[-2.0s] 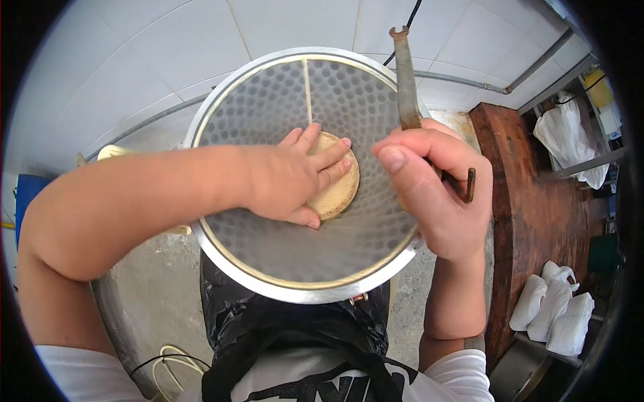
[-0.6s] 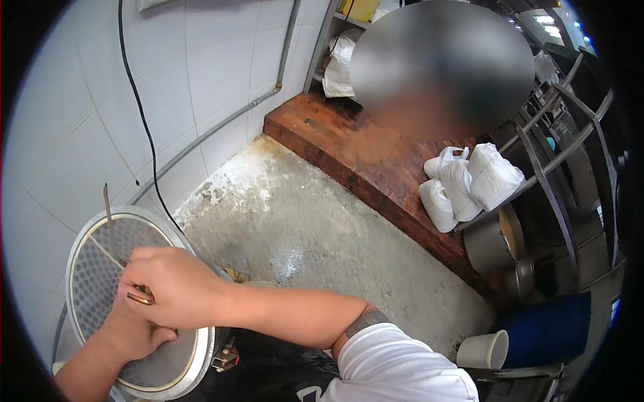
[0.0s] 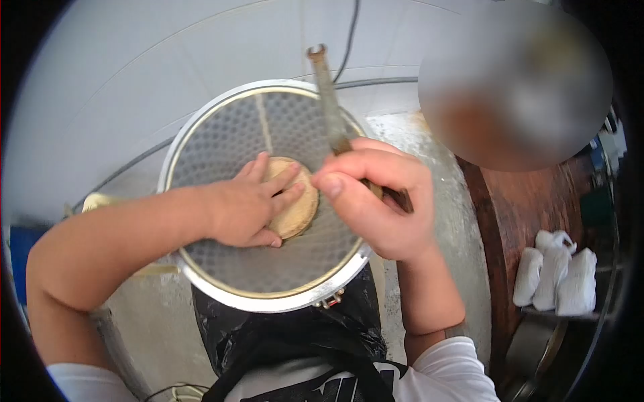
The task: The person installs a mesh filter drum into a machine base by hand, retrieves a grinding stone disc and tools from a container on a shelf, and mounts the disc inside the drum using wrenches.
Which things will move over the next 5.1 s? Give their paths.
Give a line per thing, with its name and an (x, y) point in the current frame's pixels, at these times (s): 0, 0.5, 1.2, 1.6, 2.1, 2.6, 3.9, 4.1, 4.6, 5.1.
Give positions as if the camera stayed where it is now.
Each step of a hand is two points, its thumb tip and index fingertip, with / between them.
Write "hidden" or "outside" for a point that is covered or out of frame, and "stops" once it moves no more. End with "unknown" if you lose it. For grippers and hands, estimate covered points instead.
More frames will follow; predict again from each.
rusty metal wrench: (332, 113) (275, 146) hidden hidden hidden hidden hidden hidden hidden (177, 166)
L-shaped hex key: (402, 198) (394, 159) (307, 163) (303, 132) (322, 97) (358, 121) (295, 140) (309, 178) (345, 281) (342, 283)
brass locking nut with bolt: (373, 189) (342, 227) (272, 233) (276, 219) (254, 202) (265, 203) (265, 208) (262, 207) (266, 207) (270, 211)
round grinding stone disc: (284, 198) (270, 212) stops
left hand: (277, 237)/(298, 180) (263, 181)/(241, 80) (257, 229)/(251, 218) (260, 223)/(262, 201) (250, 192)/(242, 183) (267, 190)/(252, 179) (265, 196)/(260, 184) (264, 196)/(256, 187) (261, 187)/(258, 185) (253, 187)/(257, 185)
right hand: (331, 185)/(324, 182) (315, 172)/(301, 200) (253, 145)/(252, 143) (254, 117)/(253, 127) (283, 82)/(263, 122) (318, 106)/(311, 122) (290, 150)/(288, 141) (279, 245)/(286, 211) (320, 310)/(316, 289) (312, 311)/(312, 289)

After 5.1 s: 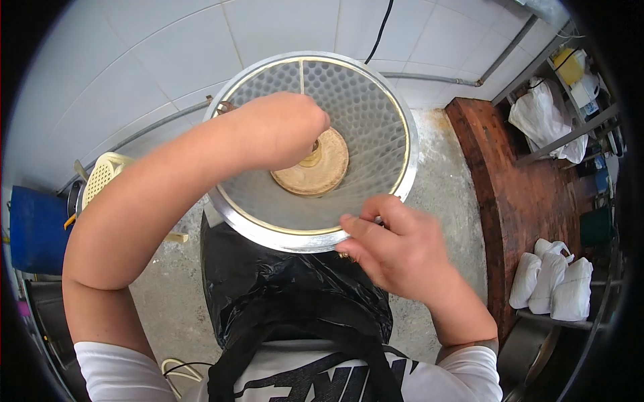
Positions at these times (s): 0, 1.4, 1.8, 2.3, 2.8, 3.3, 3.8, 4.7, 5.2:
rusty metal wrench: (225, 108) (228, 96) (233, 109) (241, 128) (250, 151) (270, 148) (280, 156) (295, 167) (290, 175)
L-shaped hex key: (378, 221) hidden hidden (347, 110) (303, 128) (304, 132) hidden hidden hidden
left hand: (297, 135)/(299, 135) (298, 137)/(297, 135) (301, 136)/(302, 132) (301, 151)/(295, 133) (289, 111)/(283, 105) (296, 120)/(284, 111) (308, 129)/(295, 128) (299, 130)/(288, 129) (308, 123)/(304, 121)
right hand: (347, 251)/(351, 225) (442, 149)/(439, 132) (390, 219)/(392, 192) (349, 115)/(339, 101) (285, 115)/(290, 113) (298, 121)/(300, 119) (308, 266)/(322, 236) (309, 235)/(281, 224) (299, 220)/(280, 197)

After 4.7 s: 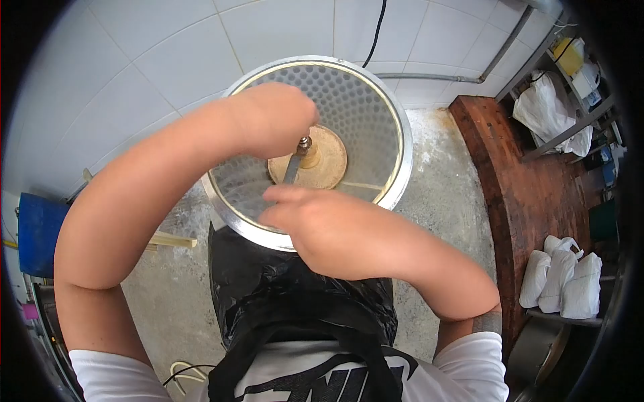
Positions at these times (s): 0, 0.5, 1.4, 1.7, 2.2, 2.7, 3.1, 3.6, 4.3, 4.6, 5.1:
rusty metal wrench: (292, 171) (287, 178) (287, 185) (274, 176) (280, 150) (270, 137) (261, 128) (234, 108) (312, 126) (304, 138) (310, 136)
L-shaped hex key: hidden hidden hidden hidden (296, 117) (296, 117) (296, 117) (296, 117) (303, 137) hidden hidden
left hand: (294, 134)/(284, 134) (302, 127)/(299, 125) (288, 145)/(283, 141) (296, 151)/(291, 134) (263, 170)/(265, 158) (257, 145)/(261, 132) (246, 136)/(250, 124) (229, 114)/(229, 106) (292, 131)/(291, 121) (284, 134)/(289, 127) (289, 140)/(292, 133)
right hand: (303, 235)/(276, 225) (293, 221)/(275, 200) (308, 255)/(327, 230) (285, 258)/(286, 229) (342, 172)/(341, 154) (337, 170)/(339, 154) (336, 168)/(339, 154) (337, 167)/(341, 154) (388, 167)/(391, 146) (299, 275)/(308, 229) (390, 176)/(394, 139)

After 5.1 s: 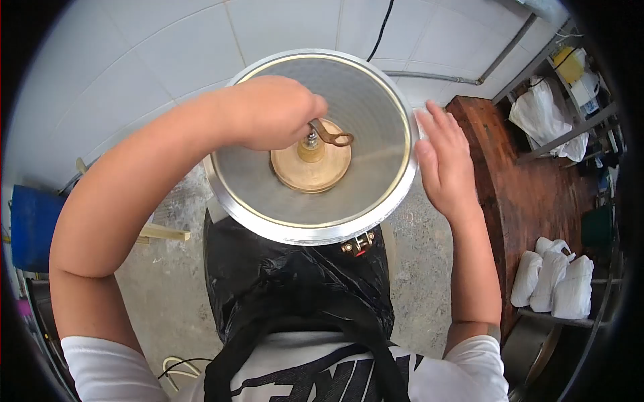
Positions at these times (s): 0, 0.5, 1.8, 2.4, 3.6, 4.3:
rusty metal wrench: (318, 128) (334, 144) stops
mesh filter drum: (312, 143) (324, 140) (353, 140) (318, 138) (312, 143) (329, 143)
round grinding stone disc: (311, 157) (317, 156) (332, 157) (314, 155) (310, 159) (319, 157)
left hand: (297, 131)/(299, 125) (307, 129)/(300, 131) (300, 141)/(301, 136) (302, 133)/(304, 134) (299, 128)/(305, 125) (303, 136)/(311, 132)
right hand: (395, 171)/(400, 136) (347, 214)/(355, 186) (326, 274)/(326, 227) (382, 177)/(395, 136) (412, 141)/(418, 113) (379, 208)/(382, 171)

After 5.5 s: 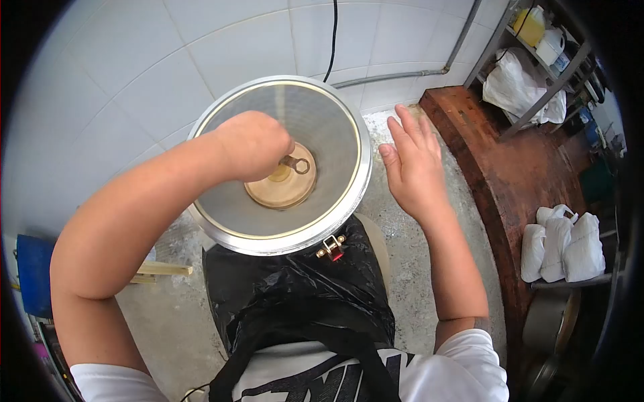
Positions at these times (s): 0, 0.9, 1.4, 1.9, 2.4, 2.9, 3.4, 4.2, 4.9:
right hand: (363, 166)/(362, 138) (365, 175)/(367, 151) (341, 183)/(340, 150) (358, 173)/(354, 145) (315, 223)/(300, 186) (381, 135)/(392, 112) (299, 238)/(294, 208) (347, 176)/(366, 134) (302, 251)/(294, 212)

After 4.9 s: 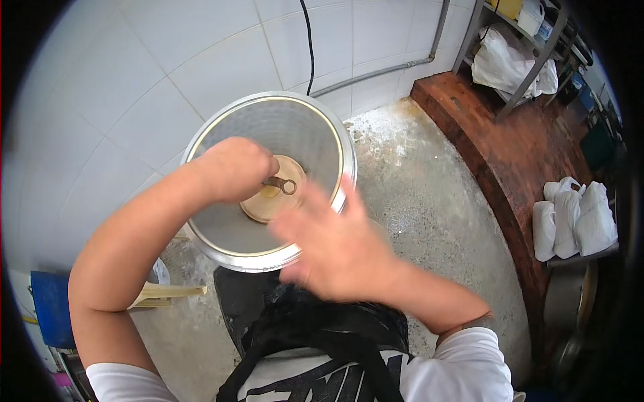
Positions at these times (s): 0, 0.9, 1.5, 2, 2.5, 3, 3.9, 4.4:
rusty metal wrench: (275, 182) (276, 163) (188, 188) (200, 178) (210, 210) (221, 240) (208, 234) hidden
L-shaped hex key: hidden hidden (242, 163) (242, 163) (242, 163) (242, 163) (250, 175) hidden
brass locking nut with bolt: (270, 190) (262, 188) (256, 188) stops
mesh filter drum: (266, 177) (258, 182) (247, 184) (247, 184) (247, 185) (247, 186) (253, 182) (255, 185)
round grinding stone disc: (273, 190) (265, 196) (254, 195) (254, 195) (254, 195) (258, 194) (262, 191) (264, 194)
left hand: (253, 182)/(258, 177) (251, 169)/(252, 165) (185, 199)/(185, 191) (197, 185)/(193, 196) (243, 199)/(232, 208) (253, 197)/(237, 209) (246, 161)/(230, 162) (243, 180)/(243, 180)
right hand: (291, 265)/(280, 229) (297, 236)/(309, 212) (283, 248)/(299, 223) (281, 246)/(300, 227) (283, 246)/(303, 228) (263, 276)/(264, 245) (293, 238)/(304, 212) (274, 256)/(294, 232)

